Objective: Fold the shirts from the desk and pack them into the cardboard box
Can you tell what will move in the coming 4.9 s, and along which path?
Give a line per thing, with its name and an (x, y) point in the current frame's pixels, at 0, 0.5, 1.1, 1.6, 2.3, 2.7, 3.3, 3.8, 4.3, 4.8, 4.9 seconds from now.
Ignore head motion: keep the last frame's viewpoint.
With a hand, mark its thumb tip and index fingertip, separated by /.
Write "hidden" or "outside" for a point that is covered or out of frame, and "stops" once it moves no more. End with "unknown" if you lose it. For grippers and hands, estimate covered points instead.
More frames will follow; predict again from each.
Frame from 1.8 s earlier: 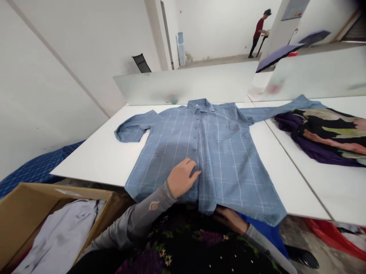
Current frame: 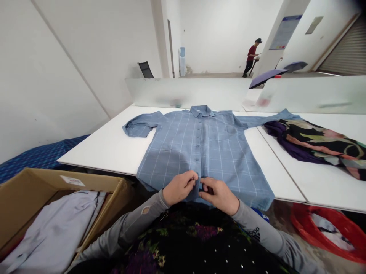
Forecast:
left hand: (193, 182)/(197, 183) (192, 180)/(197, 182) (190, 175)/(194, 176) (190, 175)/(197, 175) (199, 188)/(202, 173) (200, 193)/(203, 172) (200, 194)/(203, 172) (201, 194)/(203, 172) (203, 155)/(205, 150) (208, 154)/(205, 143) (208, 154)/(206, 145)
right hand: (200, 193)/(200, 191) (194, 198)/(199, 202) (194, 206)/(196, 202) (191, 210)/(194, 204) (199, 204)/(203, 206) (252, 189)/(249, 193) (260, 166)/(258, 168) (256, 160)/(254, 162) (250, 159)/(248, 155) (259, 157)/(258, 160) (265, 156)/(262, 159)

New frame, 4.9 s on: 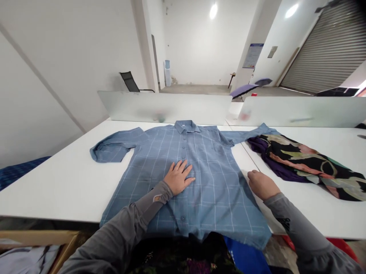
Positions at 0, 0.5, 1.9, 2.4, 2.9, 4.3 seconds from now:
right hand: (251, 177)/(249, 179) (220, 160)/(221, 154) (228, 193)/(222, 181) (243, 194)/(244, 195) (245, 197)/(244, 201) (207, 238)/(198, 218)

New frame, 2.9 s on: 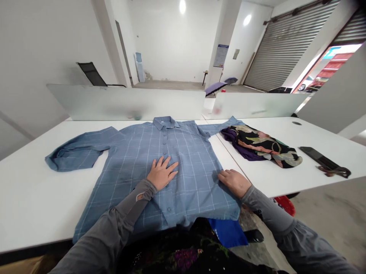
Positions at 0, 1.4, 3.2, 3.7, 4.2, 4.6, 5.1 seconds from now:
left hand: (176, 172)/(178, 163) (178, 174)/(177, 163) (179, 148)/(177, 142) (179, 148)/(177, 141) (179, 146)/(177, 140) (179, 146)/(175, 139) (169, 140)/(172, 138)
right hand: (223, 178)/(222, 182) (193, 219)/(184, 204) (224, 120)/(226, 123) unknown

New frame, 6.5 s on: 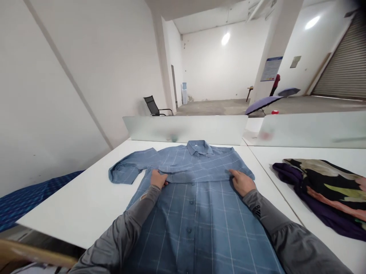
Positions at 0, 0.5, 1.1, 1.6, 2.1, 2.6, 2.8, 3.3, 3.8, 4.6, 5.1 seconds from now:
blue checked shirt: (193, 204) (194, 202) (196, 197) (194, 198) (192, 198) (193, 200) stops
left hand: (167, 174)/(163, 170) (167, 154)/(166, 156) (164, 166)/(164, 163) (117, 168)/(113, 168) (108, 139)/(102, 143) (180, 131)/(181, 129) (168, 152)/(169, 149) (166, 167)/(163, 161) (166, 167)/(164, 161) (165, 168)/(163, 162) (172, 169)/(172, 161)
right hand: (234, 176)/(227, 170) (224, 176)/(223, 170) (222, 179)/(220, 169) (222, 179)/(219, 170) (221, 179)/(219, 170) (231, 174)/(228, 166) (237, 168)/(235, 162) (237, 171)/(234, 167) (233, 172)/(240, 177) (238, 177)/(238, 175) (228, 177)/(228, 168)

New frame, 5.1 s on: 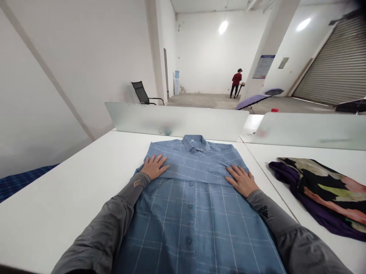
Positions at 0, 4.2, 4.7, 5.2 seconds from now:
blue checked shirt: (192, 199) (195, 174) (194, 170) (193, 210)
left hand: (167, 166)/(166, 157) (154, 155)/(151, 158) (150, 185)/(162, 178) (173, 211)/(178, 206)
right hand: (228, 176)/(227, 167) (239, 154)/(239, 156) (240, 200)/(226, 184) (230, 204)/(219, 195)

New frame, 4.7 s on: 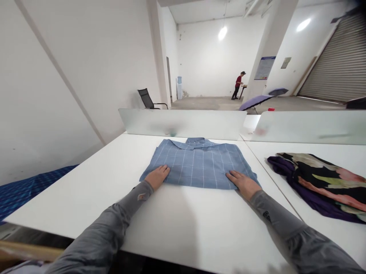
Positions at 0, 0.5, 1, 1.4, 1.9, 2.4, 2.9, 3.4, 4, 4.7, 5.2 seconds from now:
blue checked shirt: (198, 166) (198, 200) (193, 197) (193, 197) (207, 201) (167, 189) (169, 186) (169, 202) (163, 211) outside outside
left hand: (160, 177)/(170, 172) (180, 196)/(184, 193) (176, 167)/(175, 160) (157, 190)/(158, 179) (173, 177)/(172, 167) (190, 245)/(194, 234) (151, 224)/(150, 225) (136, 248)/(138, 260) outside/(130, 259) unknown
right hand: (240, 190)/(227, 177) (229, 191)/(220, 185) (208, 166)/(205, 158) (225, 183)/(224, 173) (253, 202)/(253, 203) (165, 163)/(166, 158) (159, 181)/(158, 174) (191, 179)/(194, 177) (184, 200)/(186, 196) outside outside

